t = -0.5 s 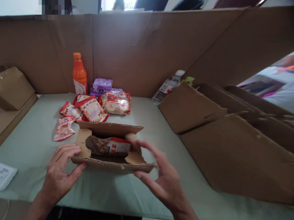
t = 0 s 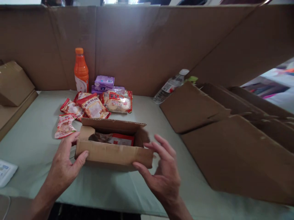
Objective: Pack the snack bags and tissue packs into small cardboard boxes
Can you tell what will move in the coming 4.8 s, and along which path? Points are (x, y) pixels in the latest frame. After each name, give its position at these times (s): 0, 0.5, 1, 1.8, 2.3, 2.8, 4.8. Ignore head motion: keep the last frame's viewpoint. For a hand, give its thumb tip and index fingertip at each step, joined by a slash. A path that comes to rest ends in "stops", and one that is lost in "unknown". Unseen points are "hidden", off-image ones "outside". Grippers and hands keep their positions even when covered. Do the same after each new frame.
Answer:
small cardboard box: (114, 149) (117, 144) (117, 146) (116, 150) (87, 166) (85, 169) hidden
small cardboard box: (234, 156) (234, 156) (234, 156) (234, 156) hidden hidden (188, 158)
left hand: (83, 150)/(79, 134) (84, 156)/(86, 151) (86, 145)/(85, 137) (92, 171)/(88, 144) (81, 184)/(77, 154) (70, 180)/(70, 152) (99, 167)/(99, 145)
right hand: (134, 159)/(150, 141) (138, 166)/(140, 139) (136, 147)/(139, 127) (138, 170)/(135, 146) unknown

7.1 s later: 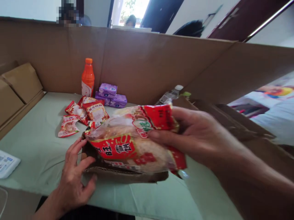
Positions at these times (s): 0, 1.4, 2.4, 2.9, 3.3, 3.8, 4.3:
small cardboard box: (122, 168) (115, 151) (117, 144) (117, 146) (115, 149) (115, 150) (51, 133)
rice cracker bag: (136, 141) (105, 153) (114, 150) (114, 150) hidden hidden hidden
left hand: (90, 171)/(96, 161) (83, 169)/(92, 170) (90, 165)/(80, 142) (89, 153)/(88, 136) (93, 149)/(89, 123) (92, 171)/(92, 147) (38, 161)/(28, 145)
right hand: (145, 132)/(139, 123) (116, 150)/(110, 153) (150, 171)/(141, 147) (137, 151)/(139, 139) (132, 149)/(131, 130) (138, 168)/(131, 144) (82, 128)/(75, 113)

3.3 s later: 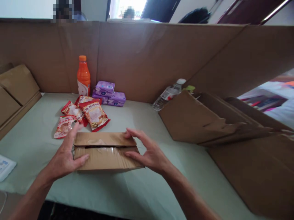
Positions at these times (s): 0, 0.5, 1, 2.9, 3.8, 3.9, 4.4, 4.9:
small cardboard box: (106, 152) (107, 153) (39, 137) (35, 93) stops
small cardboard box: (191, 117) (191, 117) (191, 117) (125, 169) (106, 145) (106, 145) (107, 147) (96, 146)
left hand: (85, 152)/(80, 125) (84, 174)/(85, 149) (28, 165)/(17, 150) (90, 186)/(79, 137) (80, 157)/(71, 139) unknown
right hand: (126, 151)/(125, 131) (132, 170)/(126, 145) (72, 131)/(66, 114) (173, 192)/(169, 211) (107, 95)/(108, 84) (105, 93)/(107, 83) (104, 96)/(105, 84) unknown

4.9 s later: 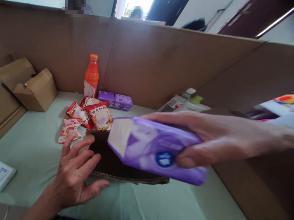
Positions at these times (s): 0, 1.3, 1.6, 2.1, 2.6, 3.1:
small cardboard box: (117, 162) (120, 162) (119, 161) (118, 158) (125, 161) (124, 162)
purple tissue pack: hidden (110, 158) (105, 159) (117, 157) (117, 157) hidden
left hand: (105, 180)/(103, 159) (96, 184)/(96, 180) (96, 182)/(97, 178) (89, 180)/(79, 158) (89, 158)/(84, 132) (89, 166)/(93, 150)

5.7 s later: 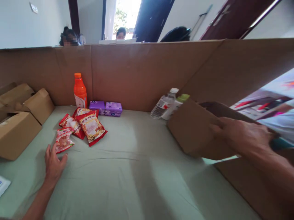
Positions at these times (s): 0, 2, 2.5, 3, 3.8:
small cardboard box: (202, 130) (100, 162) (103, 163) (97, 157) (93, 161)
red snack bag: (92, 127) (133, 94) (97, 160) (93, 158) (93, 152)
left hand: (64, 152)/(57, 143) (69, 182)/(57, 155) (67, 176)/(70, 176) (70, 177)/(73, 172) (67, 173)/(72, 171)
right hand: (197, 124)/(213, 131) (131, 113)/(139, 115) (118, 157)/(119, 166) (111, 150)/(110, 153) (64, 140)/(68, 139)

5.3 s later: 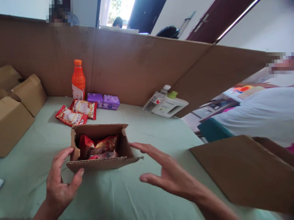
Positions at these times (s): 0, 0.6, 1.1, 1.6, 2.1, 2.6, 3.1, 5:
small cardboard box: (102, 149) (100, 147) (103, 151) (40, 171) (29, 144) (46, 106) (45, 102) hidden
small cardboard box: (246, 171) (246, 171) (246, 171) hidden hidden hidden hidden outside
red snack bag: (71, 117) (71, 117) (71, 117) (71, 117) (71, 122) (99, 136) (99, 135) (103, 121)
left hand: (77, 166)/(69, 151) (75, 156)/(65, 137) (82, 162)/(81, 143) (29, 199)/(13, 188) (22, 157)/(7, 156) (45, 109)/(31, 106) (55, 116)/(50, 114) unknown
right hand: (140, 176)/(132, 145) (122, 155)/(123, 119) (121, 164)/(117, 141) (67, 153)/(62, 133) (76, 131)/(68, 125) (100, 144)/(95, 137) (100, 144)/(95, 135) (219, 130)/(211, 119)

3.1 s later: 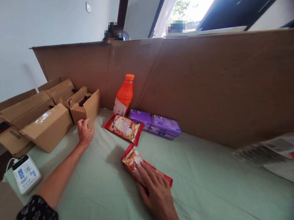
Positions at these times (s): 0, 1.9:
red snack bag: (143, 167) (156, 153)

